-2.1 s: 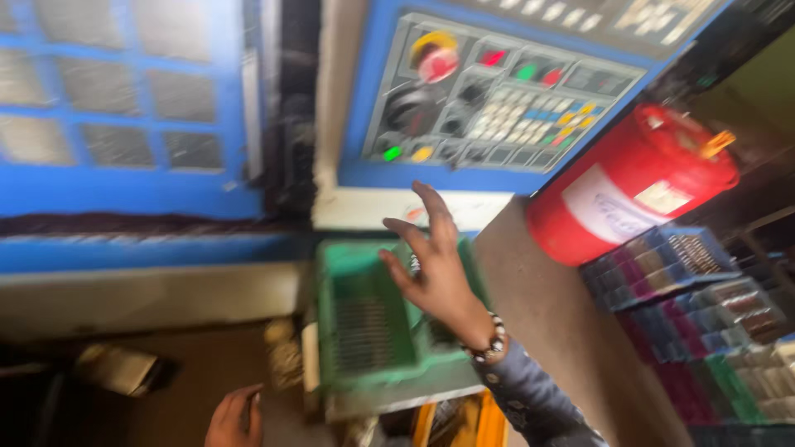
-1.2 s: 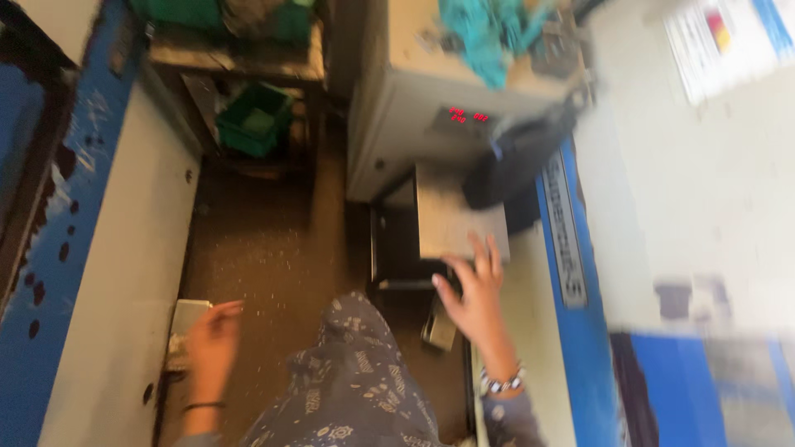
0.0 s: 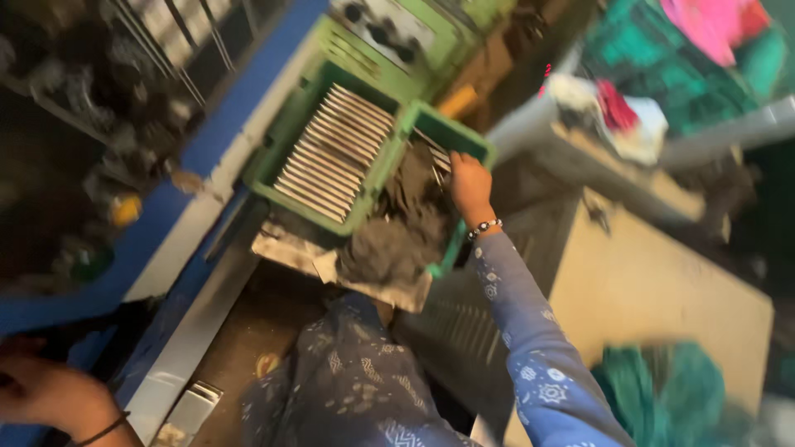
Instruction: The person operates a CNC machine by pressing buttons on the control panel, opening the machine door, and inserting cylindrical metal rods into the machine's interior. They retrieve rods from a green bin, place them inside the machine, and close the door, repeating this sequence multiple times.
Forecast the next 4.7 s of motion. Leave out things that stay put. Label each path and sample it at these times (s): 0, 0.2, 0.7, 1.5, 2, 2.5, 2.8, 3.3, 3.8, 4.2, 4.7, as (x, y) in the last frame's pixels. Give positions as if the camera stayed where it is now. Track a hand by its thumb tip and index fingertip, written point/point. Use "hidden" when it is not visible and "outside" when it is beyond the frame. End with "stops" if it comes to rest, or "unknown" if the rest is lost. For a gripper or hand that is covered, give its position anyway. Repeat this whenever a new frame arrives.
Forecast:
blue sliding machine door with grid window: (25, 430) (17, 441) outside outside outside outside outside outside outside outside outside
cylindrical metal rod: (439, 158) (432, 146) (369, 187) (155, 326) outside outside outside hidden hidden hidden hidden
left hand: (6, 346)/(30, 343) (14, 359)/outside (84, 250)/(57, 248) outside outside outside outside outside outside outside outside
right hand: (455, 163)/(453, 155) (445, 155)/(444, 156) (454, 106)/(459, 110) (160, 352)/(124, 293) outside outside outside outside outside outside outside

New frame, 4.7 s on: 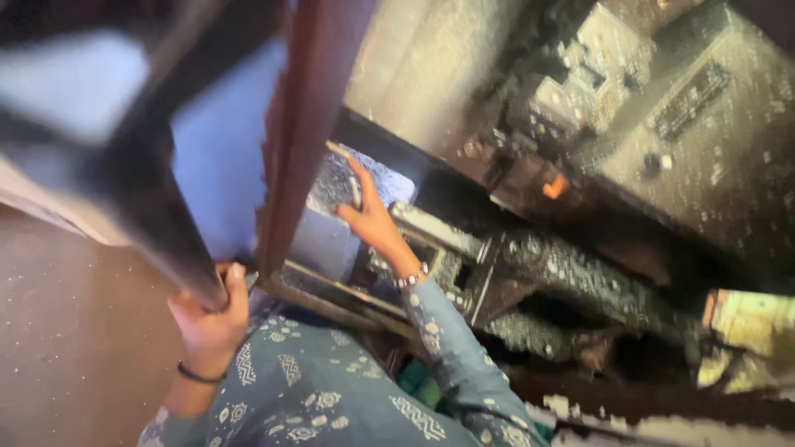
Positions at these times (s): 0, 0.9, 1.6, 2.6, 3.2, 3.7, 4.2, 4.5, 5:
blue sliding machine door with grid window: (211, 155) hidden hidden hidden (364, 329) (364, 329) (364, 329) hidden hidden
cylindrical metal rod: (354, 194) outside outside outside hidden hidden hidden hidden hidden
right hand: (336, 208)/(353, 161) outside outside outside outside outside outside outside outside

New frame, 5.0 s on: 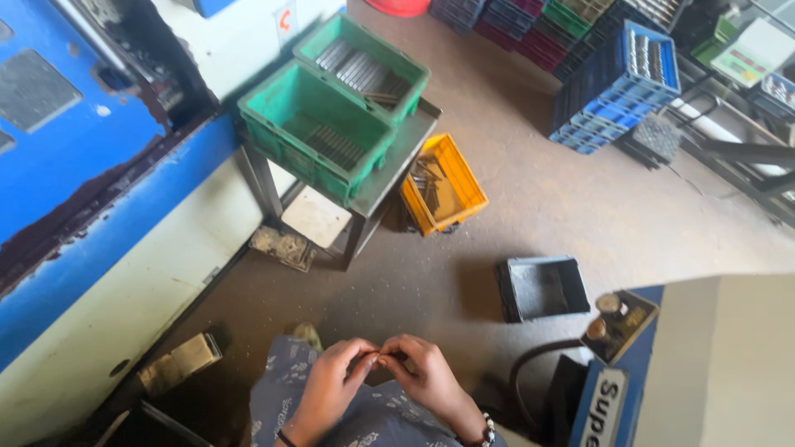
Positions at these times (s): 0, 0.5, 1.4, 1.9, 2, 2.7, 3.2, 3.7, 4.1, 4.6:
cylindrical metal rod: hidden hidden (374, 100) (380, 108) (380, 108) (382, 97) (380, 94) (378, 94) (379, 88) (284, 93)
left hand: (374, 357)/(371, 350) (344, 225)/(331, 218) (273, 148)/(279, 147) (232, 129)/(259, 142) (230, 120)/(255, 136) (179, 121)/(193, 143) (122, 139)/(151, 151) (92, 119)/(120, 134) (64, 83)/(85, 98) (43, 67)/(65, 79)
right hand: (383, 360)/(384, 353) (349, 235)/(356, 231) (379, 106)/(380, 86) (383, 114)/(383, 98) (382, 112)/(383, 98) (378, 100)/(381, 89) (374, 97)/(377, 86) (378, 101)/(380, 88) (379, 83)/(386, 81) (280, 105)/(283, 101)

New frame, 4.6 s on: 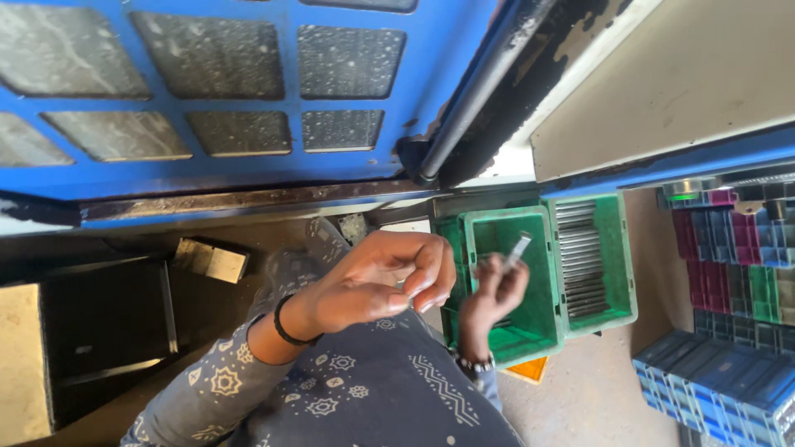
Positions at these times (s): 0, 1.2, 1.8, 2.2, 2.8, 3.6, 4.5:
cylindrical metal rod: (513, 257) (495, 109) (494, 118) (501, 116) (501, 117) (502, 115) (498, 109)
left hand: (398, 307)/(398, 293) (357, 199)/(360, 191) (373, 222)/(377, 217) (371, 240)/(376, 237) (366, 238)/(369, 231) (371, 238)/(371, 229) (360, 229)/(366, 223)
right hand: (500, 263)/(504, 260) (459, 121)/(451, 120) (463, 122)/(455, 121) (468, 122)/(458, 120) (469, 124)/(459, 122) (469, 122)/(460, 120) (466, 118)/(457, 116)

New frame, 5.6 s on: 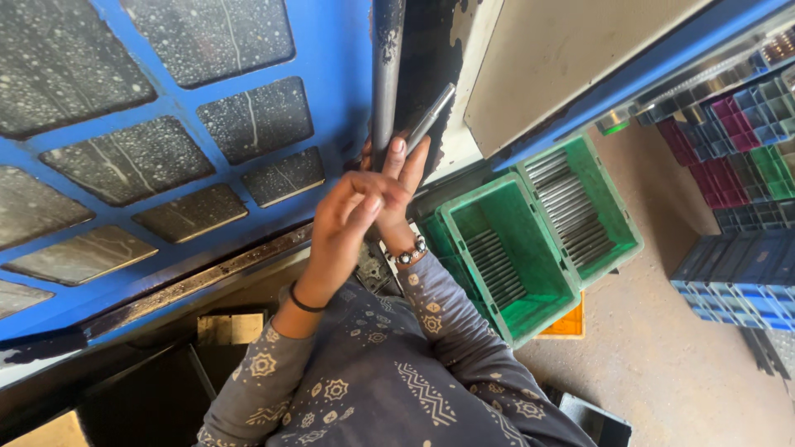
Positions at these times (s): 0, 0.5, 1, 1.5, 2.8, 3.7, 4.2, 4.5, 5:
blue sliding machine door with grid window: (155, 130) (155, 130) (155, 130) (155, 130) (149, 117) (1, 184) outside outside outside
cylindrical metal rod: (426, 122) (421, 123) (423, 130) (417, 133) (421, 126) (314, 265) (346, 291) (372, 292) (390, 268)
left hand: (378, 200)/(381, 201) (413, 166)/(405, 117) (410, 174)/(402, 122) (406, 175)/(401, 124) (401, 151)/(409, 126) (211, 223)/(191, 214) (138, 248)/(111, 239) (155, 247)/(117, 231) (259, 220)/(237, 179)
right hand: (399, 140)/(395, 138) (401, 143)/(393, 141) (396, 147)/(388, 146) (395, 147)/(387, 147) (394, 156)/(394, 137) (325, 275)/(325, 263) (332, 312)/(337, 302) (356, 311)/(361, 299) (380, 277)/(379, 271)

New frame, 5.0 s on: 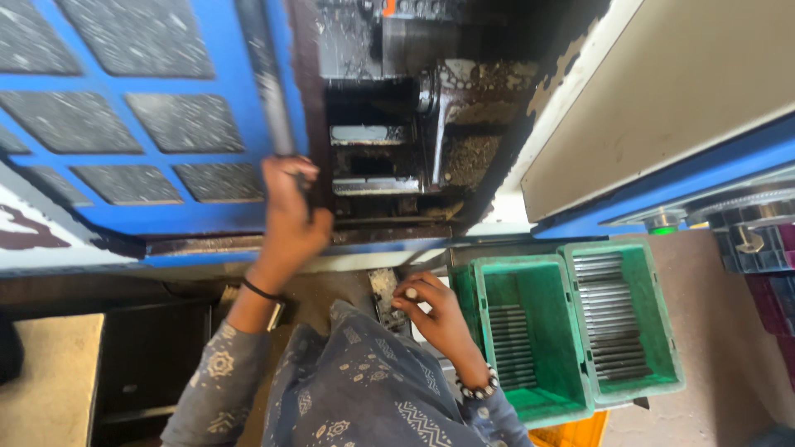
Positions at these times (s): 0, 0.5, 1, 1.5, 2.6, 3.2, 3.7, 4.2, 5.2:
blue sliding machine door with grid window: (130, 106) (175, 59) (217, 91) (225, 95) stops
cylindrical metal rod: (409, 298) (304, 270) (294, 244) stops
left hand: (314, 208)/(310, 166) (413, 215)/(420, 166) (417, 195)/(427, 171) (419, 192)/(417, 168) stops
right hand: (396, 303)/(398, 297) (324, 284)/(312, 261) (297, 255)/(289, 240) (293, 262)/(287, 246) (294, 263)/(289, 245) stops

